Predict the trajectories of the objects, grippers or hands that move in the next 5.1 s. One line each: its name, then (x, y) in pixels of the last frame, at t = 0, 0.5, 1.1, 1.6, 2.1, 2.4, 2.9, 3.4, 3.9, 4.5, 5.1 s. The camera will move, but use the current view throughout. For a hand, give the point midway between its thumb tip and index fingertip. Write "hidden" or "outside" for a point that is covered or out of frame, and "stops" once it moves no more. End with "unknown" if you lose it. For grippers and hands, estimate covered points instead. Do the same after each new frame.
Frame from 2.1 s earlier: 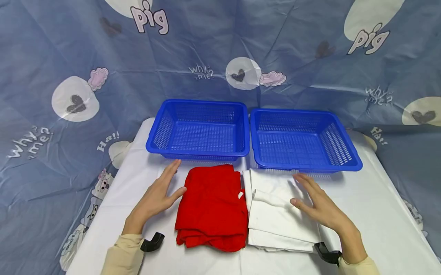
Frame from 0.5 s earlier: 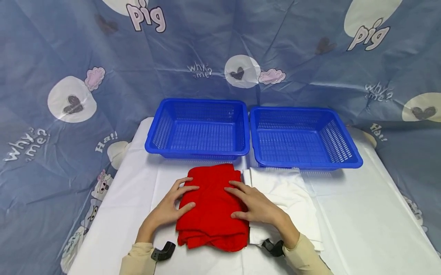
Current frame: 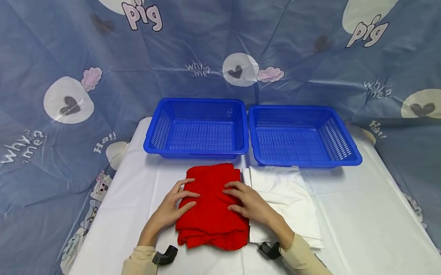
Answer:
folded red garment: (213, 205) (213, 205) (215, 202) (215, 192) (228, 168) (242, 154) (269, 137) (281, 136) (286, 137) (286, 137) (283, 140)
left hand: (193, 200) (192, 201) (194, 196) (195, 188) (208, 165) (222, 150) (250, 127) (265, 125) (272, 127) (271, 132) (267, 139)
right hand: (221, 200) (224, 199) (227, 195) (231, 188) (246, 167) (260, 154) (285, 131) (292, 127) (296, 127) (294, 129) (289, 134)

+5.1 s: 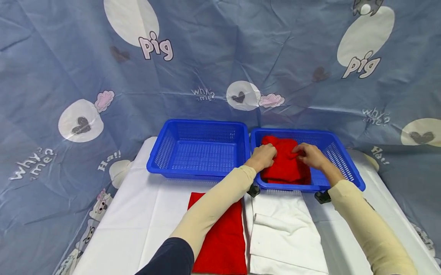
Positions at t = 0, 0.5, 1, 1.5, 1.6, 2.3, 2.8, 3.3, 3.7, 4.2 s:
left hand: (269, 159) (267, 164) (265, 165) (271, 160) (270, 160) (262, 163) (253, 169) (248, 171) (235, 180) (217, 194)
right hand: (291, 155) (288, 162) (285, 166) (286, 164) (285, 163) (278, 163) (271, 167) (262, 176) (256, 187) (250, 195)

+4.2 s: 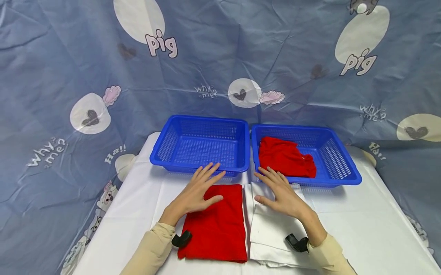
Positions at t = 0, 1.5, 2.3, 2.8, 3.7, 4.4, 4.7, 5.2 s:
folded red garment: (216, 223) (216, 223) (216, 223) (214, 219) (216, 209) (225, 191) (231, 181) (242, 172)
left hand: (219, 186) (195, 207) (199, 215) (201, 214) (201, 204) (212, 185) (220, 176) (231, 167)
right hand: (251, 186) (230, 210) (226, 215) (225, 216) (228, 207) (242, 192) (249, 184) (258, 175)

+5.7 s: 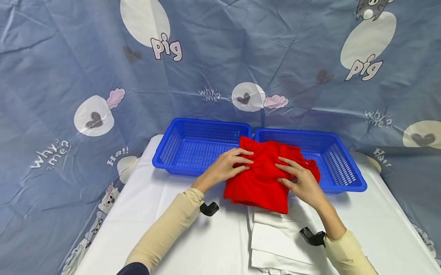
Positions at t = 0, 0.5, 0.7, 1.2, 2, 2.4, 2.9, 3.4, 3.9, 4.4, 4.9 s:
folded red garment: (260, 173) (272, 167) (277, 164) (284, 159) (291, 156) (292, 158) (291, 160) (289, 160) stops
left hand: (246, 165) (258, 158) (262, 156) (269, 151) (275, 148) (275, 151) (274, 163) (274, 163) (276, 156) (275, 155) (271, 165)
right hand: (272, 173) (282, 164) (286, 161) (292, 155) (295, 150) (294, 153) (293, 160) stops

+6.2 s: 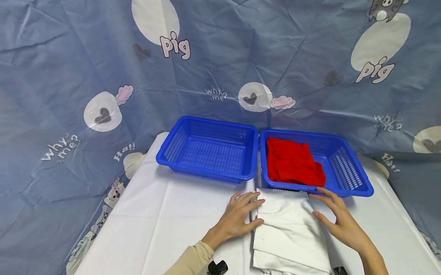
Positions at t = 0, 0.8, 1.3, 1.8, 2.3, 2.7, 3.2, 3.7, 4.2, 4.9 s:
folded white garment: (289, 230) (289, 230) (288, 231) (289, 231) (290, 229) (289, 229) (291, 231) (289, 233) (289, 230) (281, 217)
left hand: (259, 210) (264, 217) (265, 220) (263, 218) (263, 216) (261, 216) (272, 226) (273, 232) (267, 223) (257, 205)
right hand: (308, 206) (304, 224) (299, 226) (300, 224) (304, 223) (303, 222) (301, 221) (297, 230) (299, 224) (295, 214)

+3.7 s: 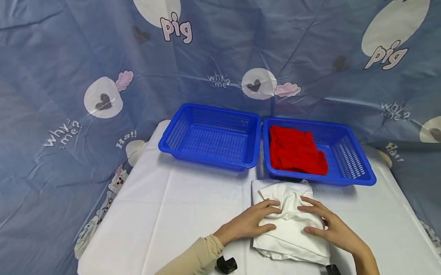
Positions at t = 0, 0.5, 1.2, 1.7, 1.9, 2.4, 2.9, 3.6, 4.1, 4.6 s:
folded white garment: (290, 221) (290, 219) (283, 206) (276, 196) (270, 187) (255, 157) (241, 141) (233, 136) (227, 141) (225, 145)
left hand: (274, 220) (269, 211) (260, 194) (253, 185) (248, 176) (235, 148) (224, 127) (216, 124) (213, 131) (212, 136)
right hand: (298, 218) (300, 213) (297, 203) (291, 198) (288, 190) (269, 161) (254, 140) (241, 133) (236, 142) (234, 146)

